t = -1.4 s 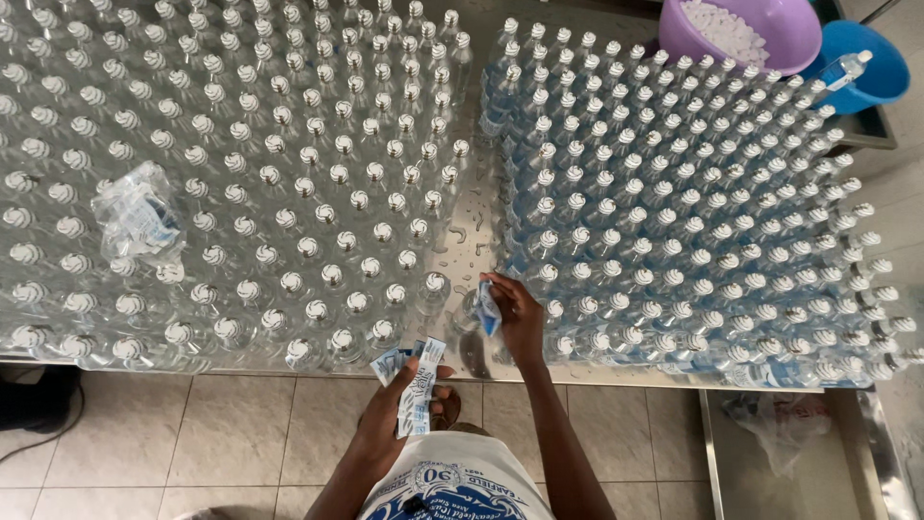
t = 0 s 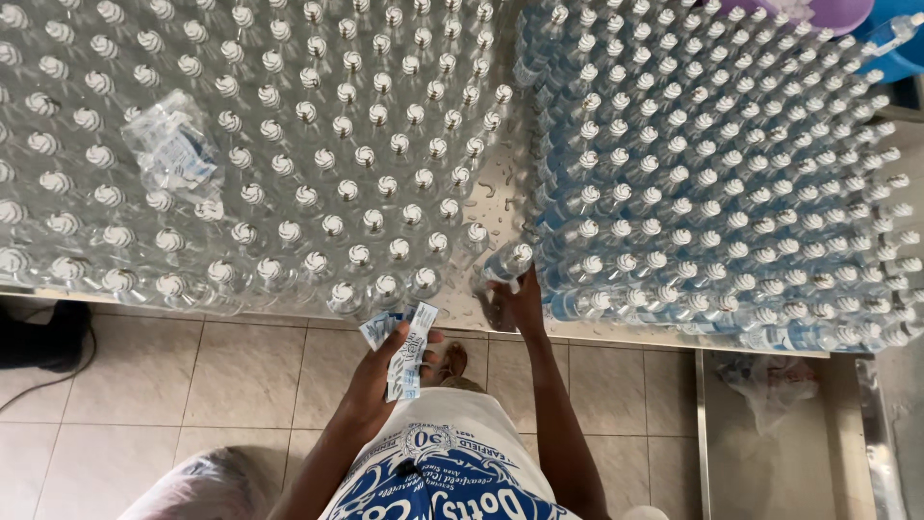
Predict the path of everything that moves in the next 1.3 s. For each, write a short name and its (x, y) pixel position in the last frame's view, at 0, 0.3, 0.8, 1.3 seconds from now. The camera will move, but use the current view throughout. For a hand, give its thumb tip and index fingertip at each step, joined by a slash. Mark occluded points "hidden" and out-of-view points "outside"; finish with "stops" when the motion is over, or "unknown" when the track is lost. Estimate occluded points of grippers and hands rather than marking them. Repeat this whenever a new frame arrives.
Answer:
bunch of blue and white label sleeves: (406, 348) (393, 351) (381, 355) (398, 344)
clear water bottle with white cap: (507, 266) (506, 262) (509, 262) (512, 215)
single blue label sleeve: (497, 272) (495, 270) (496, 270) (507, 227)
left hand: (404, 328)/(428, 319) (392, 332)/(418, 324) (381, 336)/(407, 326) (398, 324)/(430, 325)
right hand: (488, 282)/(517, 252) (486, 285)/(505, 264) (488, 281)/(539, 244) (520, 211)/(515, 177)

